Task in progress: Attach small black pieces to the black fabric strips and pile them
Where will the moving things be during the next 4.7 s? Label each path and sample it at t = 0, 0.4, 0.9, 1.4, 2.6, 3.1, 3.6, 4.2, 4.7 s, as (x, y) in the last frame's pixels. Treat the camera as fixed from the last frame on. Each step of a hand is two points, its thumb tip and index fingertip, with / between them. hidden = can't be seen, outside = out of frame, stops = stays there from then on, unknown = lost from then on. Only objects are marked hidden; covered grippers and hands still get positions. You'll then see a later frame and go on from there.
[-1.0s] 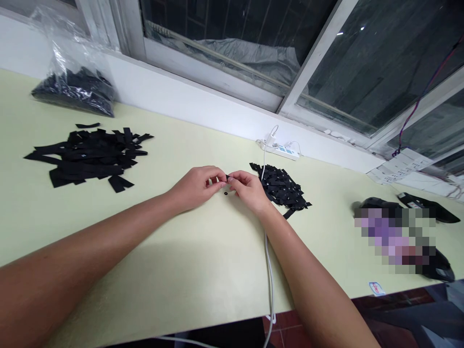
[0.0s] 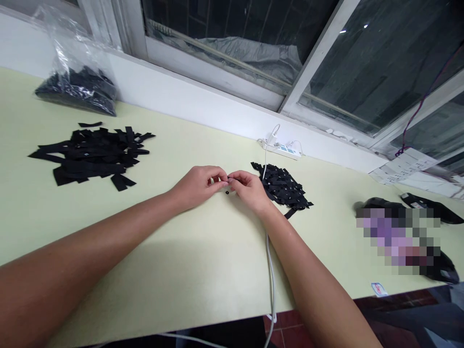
left hand: (226, 182)/(226, 185) (226, 183)/(225, 185) (223, 183)/(223, 184) (223, 181)/(222, 180) (222, 182)/(221, 185) (213, 169)/(213, 172) stops
right hand: (229, 180)/(226, 181) (230, 181)/(227, 180) (231, 180)/(227, 179) (228, 181)/(224, 181) (227, 182)/(224, 183) (221, 194)/(222, 190) (230, 196)/(229, 197) (232, 193)/(226, 196) (234, 192)/(231, 194)

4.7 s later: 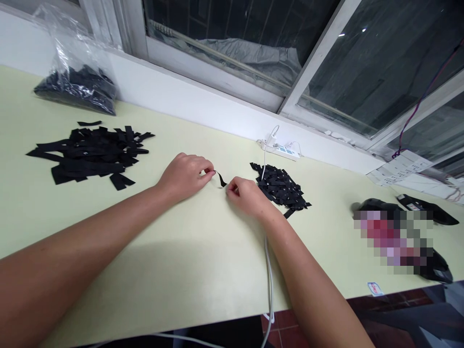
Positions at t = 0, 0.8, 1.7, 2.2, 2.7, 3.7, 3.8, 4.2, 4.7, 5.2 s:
black fabric strip: (221, 180) (227, 193) (226, 192) (226, 192) (224, 193) (230, 183) stops
left hand: (213, 172)/(211, 175) (223, 186)/(222, 190) (222, 184)/(220, 187) (221, 185)/(218, 188) (219, 185)/(217, 189) (221, 183)/(219, 187) stops
right hand: (232, 193)/(230, 194) (227, 184)/(227, 181) (227, 186)/(227, 184) (225, 184)/(229, 184) (221, 186)/(228, 185) (223, 186)/(224, 184) (222, 186)/(223, 184) (226, 184)/(226, 184) stops

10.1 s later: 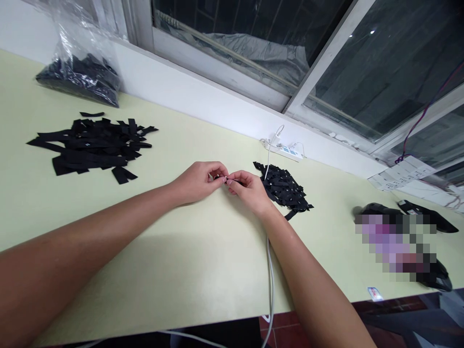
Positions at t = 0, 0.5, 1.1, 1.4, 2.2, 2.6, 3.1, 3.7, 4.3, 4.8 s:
black fabric strip: (232, 180) (229, 177) (229, 177) (229, 177) (283, 178) hidden hidden hidden hidden hidden
left hand: (225, 179)/(227, 181) (221, 177)/(224, 176) (228, 179)/(228, 175) (227, 178)/(228, 174) (227, 179)/(227, 176) (227, 179)/(226, 176) (148, 134)/(140, 133) (142, 150)/(142, 139) (145, 122)/(146, 124) (243, 165)/(240, 170)
right hand: (226, 182)/(226, 181) (234, 178)/(234, 177) (229, 184)/(231, 176) (235, 179)/(236, 173) (282, 178)/(285, 177) (297, 173)/(297, 172) (262, 172)/(260, 175) (261, 172)/(259, 175) (258, 172)/(256, 175) (240, 171)/(235, 174)

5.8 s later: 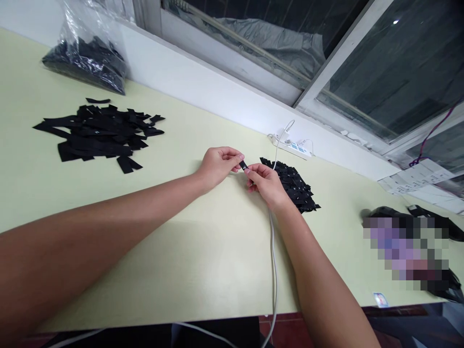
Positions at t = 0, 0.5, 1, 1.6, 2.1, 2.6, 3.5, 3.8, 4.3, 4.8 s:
black fabric strip: (244, 165) (249, 168) (243, 169) (244, 171) (243, 170) (240, 171) (253, 160) (251, 161) (255, 167) (251, 166)
left hand: (245, 157)/(244, 158) (244, 168)/(249, 170) (241, 173)/(246, 174) (239, 171)/(243, 172) (240, 170)/(245, 168) (240, 159)/(241, 159) (245, 163)/(244, 163) (247, 167)/(248, 165) stops
right hand: (244, 170)/(246, 173) (246, 169)/(249, 172) (244, 174)/(241, 173) (240, 175)/(234, 173) (242, 172)/(239, 169) (244, 172)/(243, 174) (256, 164)/(257, 166) (253, 166)/(254, 166) stops

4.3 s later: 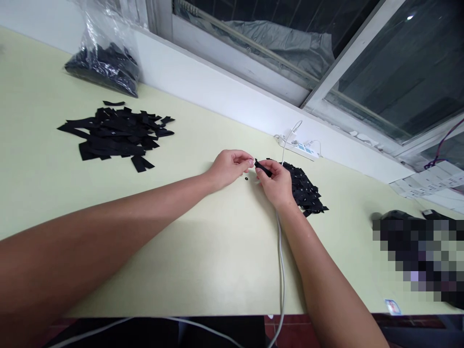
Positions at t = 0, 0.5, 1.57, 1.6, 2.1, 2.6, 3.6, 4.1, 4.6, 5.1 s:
black fabric strip: (262, 167) (258, 166) (257, 168) (257, 168) (259, 170) (258, 171) (255, 169) (253, 157) stops
left hand: (255, 164)/(255, 163) (254, 166)/(255, 166) (257, 169)/(256, 167) (256, 169)/(257, 167) (256, 174)/(259, 170) (257, 175)/(254, 173) (254, 170)/(253, 170) (246, 157)/(248, 159) stops
right hand: (257, 169)/(258, 165) (260, 169)/(259, 164) (257, 171)/(261, 165) (257, 171)/(260, 165) (258, 174)/(260, 165) (258, 171)/(262, 163) (259, 168)/(261, 165) (250, 179)/(247, 179) (248, 178)/(246, 181) (249, 181)/(248, 185)

